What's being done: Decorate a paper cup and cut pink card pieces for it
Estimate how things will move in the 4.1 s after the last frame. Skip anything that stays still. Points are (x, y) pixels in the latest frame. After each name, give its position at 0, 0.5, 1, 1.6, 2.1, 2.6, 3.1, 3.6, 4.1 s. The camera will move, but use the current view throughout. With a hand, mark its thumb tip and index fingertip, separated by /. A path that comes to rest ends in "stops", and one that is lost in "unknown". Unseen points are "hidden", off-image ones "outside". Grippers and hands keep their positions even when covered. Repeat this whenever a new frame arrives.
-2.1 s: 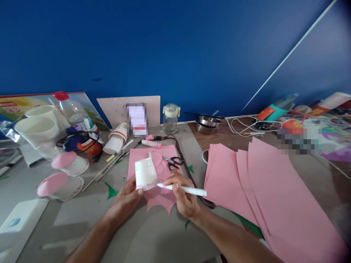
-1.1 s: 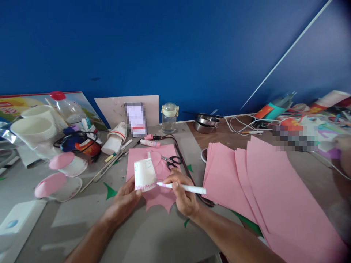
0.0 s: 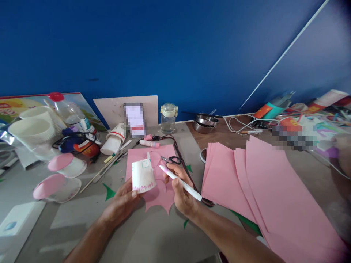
white paper cup with drawings: (143, 176) (143, 177) (153, 175) (149, 175) (145, 172) (143, 172) (143, 174) (142, 173) (140, 172)
white marker with pink tip: (180, 183) (168, 194) (164, 199) (165, 200) (167, 192) (165, 193) (166, 194) (167, 193) (174, 196)
left hand: (138, 190)/(147, 174) (136, 191)/(148, 175) (143, 188)/(155, 172) (145, 187)/(152, 169) (142, 183)/(145, 165) stops
right hand: (175, 180)/(166, 168) (159, 186)/(153, 182) (158, 191)/(149, 190) (158, 195)/(149, 194) (160, 191)/(155, 179) (159, 191)/(153, 180) (159, 190)/(153, 180) (160, 188)/(153, 180) (165, 194)/(155, 182)

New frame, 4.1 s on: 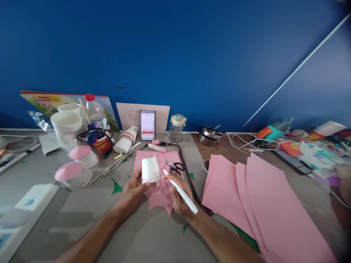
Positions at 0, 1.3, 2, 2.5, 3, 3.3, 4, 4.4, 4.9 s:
white marker with pink tip: (181, 192) (178, 190) (179, 190) (181, 189) (180, 189) (179, 188) (181, 188) (184, 186) (171, 193)
left hand: (152, 180)/(153, 166) (154, 181)/(151, 166) (155, 181)/(151, 166) (154, 181)/(152, 166) (154, 181)/(152, 167) (153, 181)/(152, 167) (153, 181)/(152, 166) (152, 179)/(153, 165) (152, 184)/(159, 171)
right hand: (173, 190)/(166, 177) (168, 187)/(162, 181) (168, 187)/(162, 182) (171, 185)/(164, 181) (170, 185)/(163, 183) (169, 185)/(163, 182) (170, 184)/(164, 182) (175, 180)/(168, 175) (166, 186)/(159, 182)

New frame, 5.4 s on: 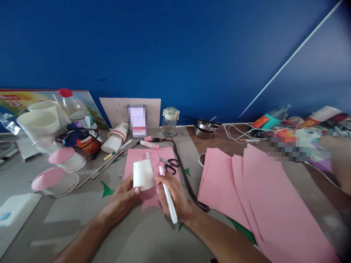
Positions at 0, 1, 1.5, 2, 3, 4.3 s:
white marker with pink tip: (168, 194) (172, 193) (173, 192) (174, 191) (174, 188) (175, 188)
right hand: (160, 190)/(154, 180) (163, 194)/(151, 188) (163, 191)/(151, 187) (163, 189)/(152, 188) (166, 187)/(154, 183) (164, 184)/(158, 172)

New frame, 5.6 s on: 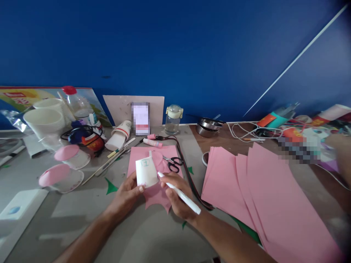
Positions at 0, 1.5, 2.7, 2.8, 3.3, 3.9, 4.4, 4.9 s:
right hand: (169, 191)/(161, 181) (167, 187)/(159, 185) (164, 191)/(156, 189) (164, 191)/(156, 188) (170, 184)/(160, 183) (169, 184)/(160, 183) (169, 182)/(160, 184) (171, 180)/(162, 184)

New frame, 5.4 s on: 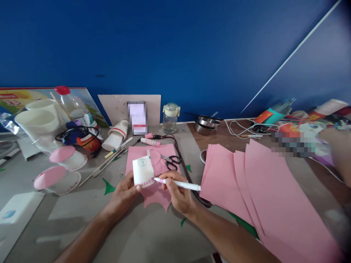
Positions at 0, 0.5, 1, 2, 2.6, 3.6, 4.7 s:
white paper cup with drawings: (143, 171) (140, 169) (148, 172) (144, 171) (144, 171) (144, 171) (152, 180)
white marker with pink tip: (178, 183) (170, 187) (168, 193) (177, 186) (178, 185) (182, 180) (170, 180)
left hand: (143, 184)/(147, 171) (136, 181)/(145, 167) (148, 187)/(153, 169) (146, 184)/(148, 169) (147, 185)/(147, 169) (146, 185)/(148, 168) (155, 197)/(154, 172)
right hand: (168, 178)/(160, 181) (160, 182)/(155, 172) (161, 184)/(151, 183) (167, 185)/(155, 181) (167, 181)/(157, 183) (173, 174)/(166, 162) (154, 186)/(163, 161)

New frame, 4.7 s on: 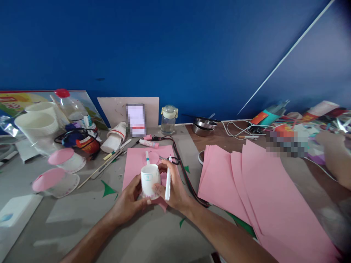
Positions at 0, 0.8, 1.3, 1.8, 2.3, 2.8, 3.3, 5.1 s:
white paper cup with drawings: (151, 181) (162, 166) (162, 164) (162, 165) (162, 165) (162, 165) (162, 165) (166, 164)
white marker with pink tip: (168, 180) (179, 171) (175, 169) (173, 204) (168, 196) (165, 198) (164, 205) (122, 162)
white marker cap: hidden (135, 174) (137, 175) (137, 178) (139, 184) (143, 189) hidden (112, 170)
left hand: (153, 197)/(153, 173) (134, 174)/(133, 173) (135, 174)/(135, 175) (134, 174)/(137, 178) (135, 176)/(141, 184) (139, 182)/(144, 190) (139, 188)/(143, 199) unknown
right hand: (152, 186)/(162, 162) (165, 171)/(175, 154) (165, 170)/(171, 154) (165, 214)/(149, 189) (159, 196)/(151, 190) (154, 197)/(148, 193) (151, 202)/(140, 193) (162, 169)/(170, 149)

